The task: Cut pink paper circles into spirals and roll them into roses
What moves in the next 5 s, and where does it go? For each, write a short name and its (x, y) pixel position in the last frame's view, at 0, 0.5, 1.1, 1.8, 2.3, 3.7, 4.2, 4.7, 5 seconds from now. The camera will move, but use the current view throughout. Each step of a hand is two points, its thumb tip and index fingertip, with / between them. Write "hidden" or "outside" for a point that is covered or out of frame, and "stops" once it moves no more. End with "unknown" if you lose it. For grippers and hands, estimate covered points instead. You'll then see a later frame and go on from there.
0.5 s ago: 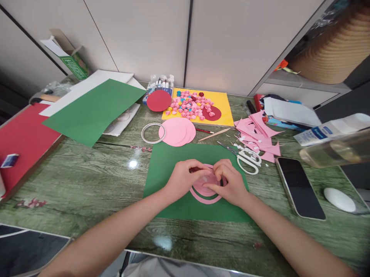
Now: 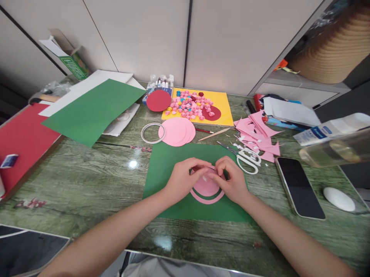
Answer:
left hand: (208, 170)/(212, 167) (208, 171)/(212, 165) (206, 173)/(212, 166) (211, 175)/(210, 165) (208, 177)/(211, 168) (213, 181)/(213, 169) (211, 177)/(208, 164) (213, 178)/(209, 165) (215, 182)/(213, 170)
right hand: (208, 174)/(221, 178) (211, 172)/(207, 166) (214, 169)/(206, 164) (212, 170)/(212, 171) (210, 174)/(210, 175) (210, 176)/(212, 180) (213, 175)/(204, 171) (212, 173)/(212, 176) (210, 177)/(214, 180)

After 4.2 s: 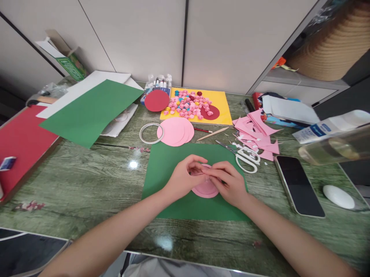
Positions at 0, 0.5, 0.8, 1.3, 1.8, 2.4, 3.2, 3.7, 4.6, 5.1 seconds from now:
wooden stick tool: (213, 134) (213, 134) (213, 134) (213, 134) (213, 134) (213, 134) (213, 134) (213, 134) (216, 134) (284, 191)
left hand: (209, 176)/(206, 164) (211, 177)/(207, 165) (214, 181)/(211, 170) (210, 178)/(208, 165) (211, 178)/(209, 166) (215, 183)/(212, 171) (211, 178)/(207, 165) (209, 176)/(207, 165) (206, 172)/(204, 162) (208, 173)/(205, 164)
right hand: (212, 174)/(202, 171) (211, 173)/(211, 176) (209, 176)/(213, 179) (211, 175)/(208, 173) (211, 174)/(206, 173) (208, 176)/(212, 179) (211, 175)/(206, 172) (211, 176)/(207, 171) (223, 133)/(220, 135) (279, 198)/(282, 185)

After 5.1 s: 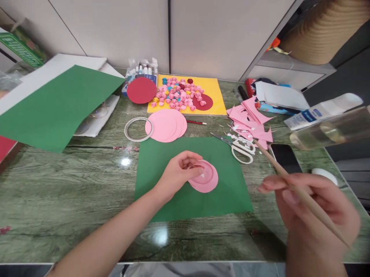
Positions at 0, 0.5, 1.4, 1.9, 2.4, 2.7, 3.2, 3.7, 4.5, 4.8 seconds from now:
pink paper spiral: (203, 176) (206, 176) (207, 175) (206, 176) (204, 175) (202, 174) (202, 173) (202, 174) (198, 172) (197, 171)
wooden stick tool: (302, 194) (292, 229) (269, 225) (253, 219) (242, 213) (244, 211) (248, 213) (252, 207) (254, 167) (251, 158)
left hand: (205, 170)/(201, 160) (208, 172)/(202, 162) (210, 174)/(204, 164) (205, 173)/(203, 166) (199, 167)/(199, 161) (203, 169)/(202, 164) (202, 171)/(202, 166) (202, 169)/(205, 166) (201, 165)/(201, 163) (199, 162)/(200, 164)
right hand: (284, 194)/(289, 181) (261, 225)/(261, 213) (238, 216)/(238, 206) (228, 203)/(230, 207) (223, 202)/(227, 195) (223, 201)/(230, 202) (231, 199)/(240, 199) (230, 197)/(236, 194) (237, 164)/(239, 163) (225, 161)/(225, 159)

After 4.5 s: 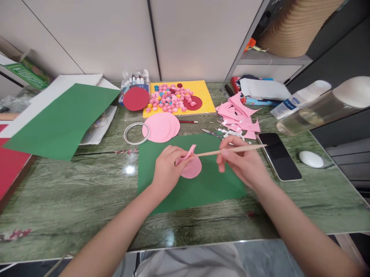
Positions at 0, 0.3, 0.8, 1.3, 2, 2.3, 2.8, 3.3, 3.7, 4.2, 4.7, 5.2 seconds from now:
pink paper spiral: (191, 164) (191, 163) (194, 163) (191, 161) (189, 160) (188, 160) (186, 159) stops
wooden stick tool: (230, 150) (230, 144) (235, 147) (229, 150) (226, 151) (227, 150) (232, 147) (238, 159) (227, 180) (231, 191) (230, 192) (260, 158)
left hand: (193, 158)/(193, 156) (191, 156)/(193, 157) (199, 162)/(201, 171) (195, 161)/(185, 148) (197, 162)/(195, 160) (198, 163)/(198, 162) (195, 160)/(195, 159) (194, 158)/(192, 156) (194, 157)/(195, 156) stops
right hand: (220, 151)/(222, 150) (211, 150)/(212, 149) (216, 151)/(223, 155) (215, 147)/(220, 154) (217, 146)/(222, 155) (217, 146)/(222, 154) (214, 154)/(215, 153) (213, 161)/(217, 161) (207, 171)/(203, 173) (205, 174)/(208, 178) (204, 174)/(209, 177) (235, 151)/(234, 161)

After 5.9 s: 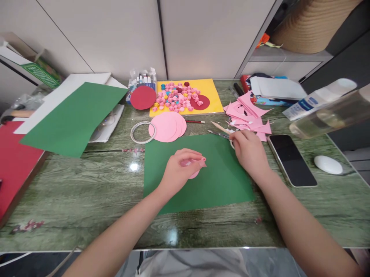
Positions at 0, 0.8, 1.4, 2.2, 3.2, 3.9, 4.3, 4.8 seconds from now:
pink paper spiral: (193, 165) (195, 166) (211, 170) (200, 174) (201, 173) (199, 174) (199, 174) (199, 171)
wooden stick tool: (224, 129) (220, 121) stops
left hand: (205, 163)/(206, 162) (208, 168)/(211, 166) (211, 170)/(212, 170) (210, 170)/(210, 169) (216, 172)/(212, 172) (210, 169)/(208, 169) (214, 170)/(211, 171) (214, 174)/(211, 172)
right hand: (233, 139)/(228, 138) (209, 168)/(203, 160) (211, 164)/(206, 162) (210, 169)/(209, 169) (207, 169)/(212, 173) (211, 167)/(199, 164) (210, 167)/(212, 169) (210, 170)/(210, 172)

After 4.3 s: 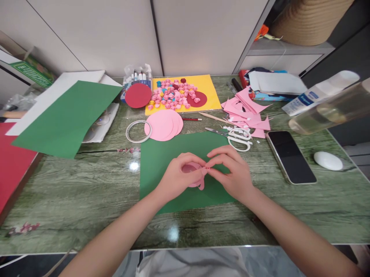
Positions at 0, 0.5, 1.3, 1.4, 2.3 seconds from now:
pink paper spiral: (195, 173) (194, 171) (194, 168) (191, 168) (192, 164)
left hand: (210, 170)/(207, 170) (209, 173)/(207, 171) (205, 171)/(208, 169) (205, 171)/(207, 166) (206, 170)/(205, 161)
right hand: (206, 166)/(208, 168) (206, 169)/(206, 171) (206, 167)/(205, 169) (206, 168)/(207, 171) (207, 168)/(214, 172)

